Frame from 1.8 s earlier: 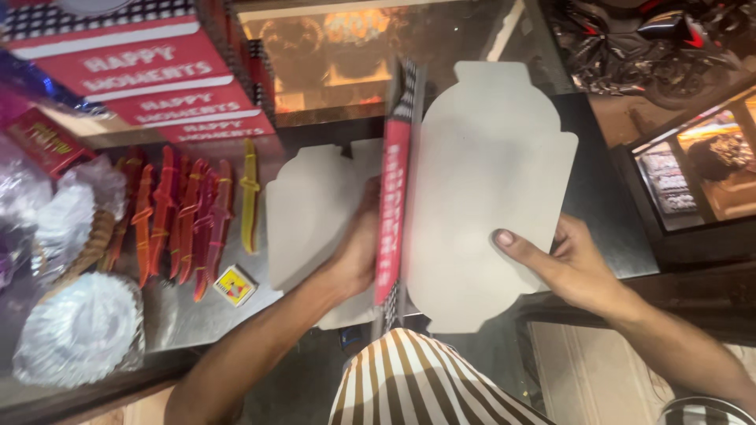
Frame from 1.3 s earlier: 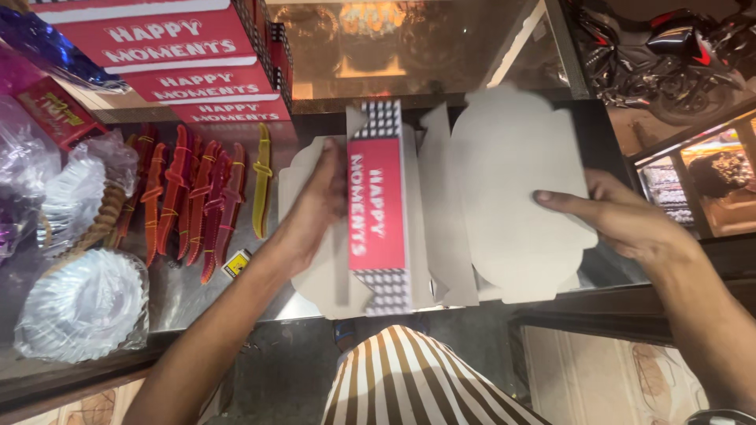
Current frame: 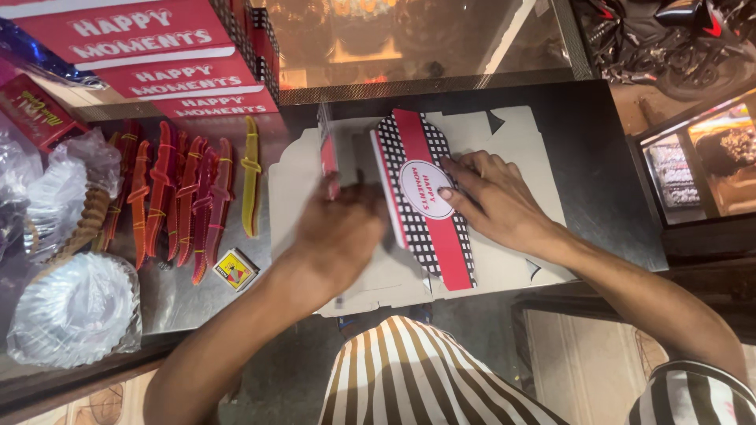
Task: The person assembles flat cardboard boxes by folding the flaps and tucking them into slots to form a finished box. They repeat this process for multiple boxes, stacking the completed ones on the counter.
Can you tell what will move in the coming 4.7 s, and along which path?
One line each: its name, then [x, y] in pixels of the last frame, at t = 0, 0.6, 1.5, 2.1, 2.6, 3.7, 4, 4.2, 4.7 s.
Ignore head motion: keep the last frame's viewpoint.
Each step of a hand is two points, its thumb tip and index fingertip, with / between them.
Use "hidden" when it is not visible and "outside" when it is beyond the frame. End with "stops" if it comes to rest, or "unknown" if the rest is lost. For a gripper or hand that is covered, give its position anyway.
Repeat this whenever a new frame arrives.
red and checkered flat cardboard box: [399, 203] [399, 206] [399, 203] [395, 203] [392, 203] [384, 204] [395, 198] [450, 170] [463, 151]
left hand: [355, 236]/[365, 206] [433, 263]/[417, 185] [453, 245]/[438, 173] [449, 245]/[434, 173] [450, 244]/[431, 172] [379, 162]/[372, 120] [416, 175]/[405, 92] [458, 166]/[483, 97] [444, 258]/[459, 242]
right hand: [444, 197]/[445, 164] [448, 202]/[443, 167] [451, 162]/[446, 139] [454, 183]/[452, 158] [473, 242]/[465, 215] [473, 288]/[471, 254] [478, 271]/[473, 237] [480, 259]/[486, 207] [494, 276]/[502, 252]

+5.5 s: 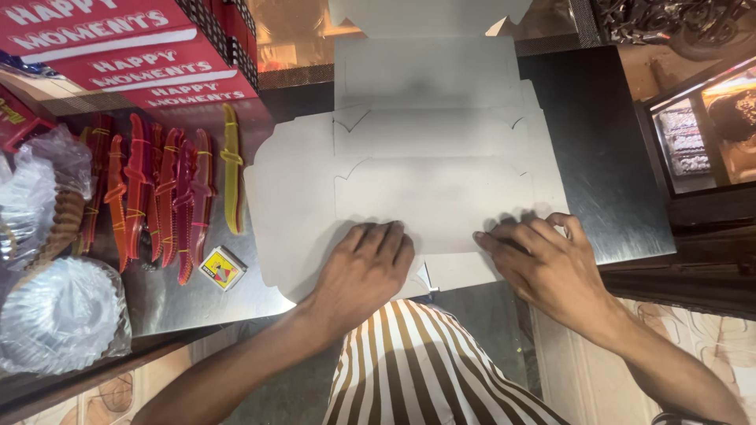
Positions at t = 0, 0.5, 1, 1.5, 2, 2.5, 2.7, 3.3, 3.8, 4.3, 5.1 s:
left hand: [382, 254]/[396, 238] [417, 265]/[410, 254] [416, 248]/[405, 231] [420, 252]/[406, 235] [420, 251]/[408, 236] [421, 251]/[417, 239] [419, 250]/[421, 244] [409, 251]/[413, 246] [400, 250]/[407, 250] [397, 252]/[402, 248] [396, 259]/[403, 247]
right hand: [498, 267]/[482, 242] [459, 271]/[460, 247] [451, 249]/[459, 225] [440, 254]/[455, 182] [455, 253]/[460, 183] [494, 247]/[490, 224] [459, 283]/[450, 257] [469, 289]/[458, 250] [502, 284]/[492, 245] [523, 276]/[519, 239] [515, 254]/[519, 228]

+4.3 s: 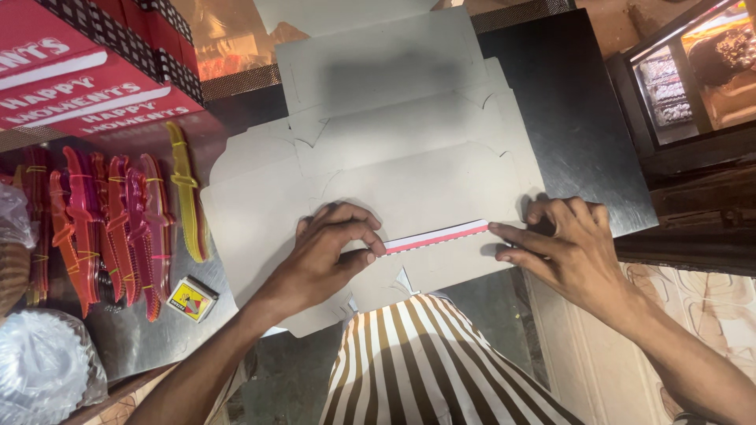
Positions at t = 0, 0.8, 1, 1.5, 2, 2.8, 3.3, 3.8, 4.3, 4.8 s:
red and checkered flat cardboard box: [390, 120] [380, 129] [372, 129] [440, 144] [417, 146] [401, 141] [404, 136] stops
left hand: [371, 260]/[376, 256] [368, 272]/[375, 259] [355, 274]/[359, 265] [290, 215]/[293, 189] [316, 257]/[324, 233] [327, 264]/[311, 243] [326, 238]/[307, 235] [333, 239]/[310, 234] [333, 240]/[310, 234] [312, 249]/[305, 238]
right hand: [504, 267]/[497, 229] [492, 249]/[493, 223] [486, 249]/[471, 221] [440, 253]/[424, 239] [395, 251]/[384, 216] [384, 244]/[381, 211] [354, 226]/[364, 163] [360, 230]/[353, 141] [384, 217]/[362, 178] [386, 218]/[373, 192]

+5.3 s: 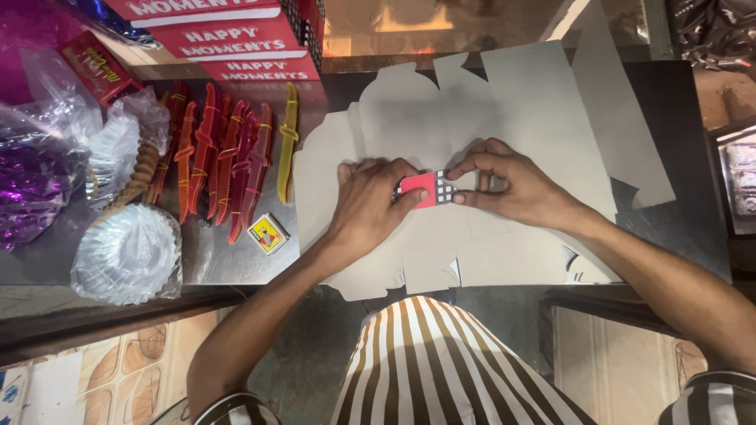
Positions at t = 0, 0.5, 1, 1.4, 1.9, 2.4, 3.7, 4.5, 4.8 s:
red and checkered flat cardboard box: [502, 136] [491, 142] [472, 148] [479, 145] [479, 147] [482, 153] [446, 154] [441, 147] [449, 150]
left hand: [423, 196]/[413, 179] [406, 208]/[402, 200] [436, 223]/[425, 200] [450, 211]/[431, 172] [445, 209]/[433, 201] [431, 216]/[414, 209] [474, 225]/[466, 198] stops
right hand: [458, 203]/[449, 177] [500, 237]/[485, 204] [470, 214]/[476, 208] [461, 216]/[480, 164] [482, 212]/[484, 158] [534, 259]/[527, 192] [486, 232]/[520, 153] [512, 225]/[538, 152] [491, 252]/[490, 225]

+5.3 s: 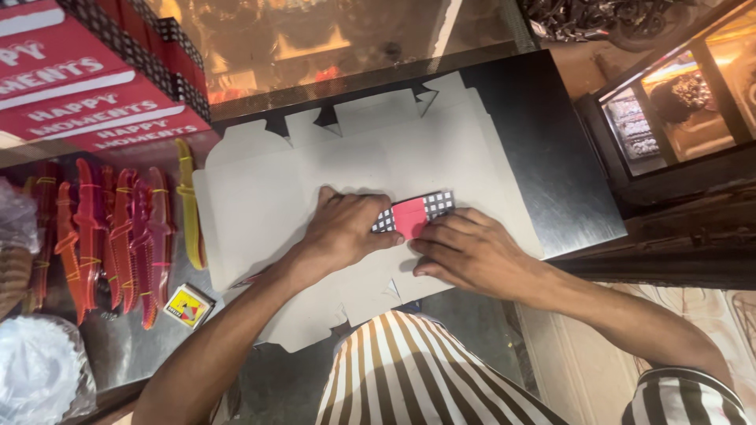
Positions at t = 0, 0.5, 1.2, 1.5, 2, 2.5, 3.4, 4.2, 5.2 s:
red and checkered flat cardboard box: [352, 175] [351, 177] [353, 172] [355, 181] [352, 189] [343, 183] [331, 185] [338, 182] [442, 90]
left hand: [401, 243]/[386, 216] [395, 242]/[384, 213] [377, 239]/[371, 215] [412, 228]/[408, 202] [399, 236]/[395, 220] [404, 236]/[400, 217] [405, 235]/[400, 219] [405, 237]/[395, 225] outside
right hand: [421, 275]/[416, 244] [426, 259]/[425, 238] [460, 251]/[457, 227] [485, 272]/[471, 221] [510, 249]/[485, 218] [493, 250]/[477, 217] [446, 232]/[485, 130] [473, 218]/[492, 136] [514, 129]/[494, 84]

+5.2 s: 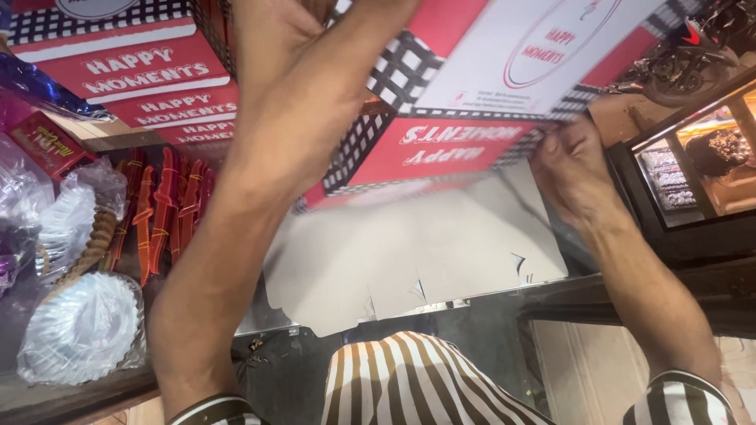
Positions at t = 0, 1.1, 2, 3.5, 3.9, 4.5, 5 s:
red and checkered flat cardboard box: [484, 94] [417, 201] [400, 188] hidden hidden [432, 131] [421, 217]
left hand: outside/[422, 2] [414, 297]/[404, 252] [373, 278]/[394, 247] unknown
right hand: [543, 139]/[526, 103] [464, 260]/[441, 239] [478, 257]/[461, 238] unknown

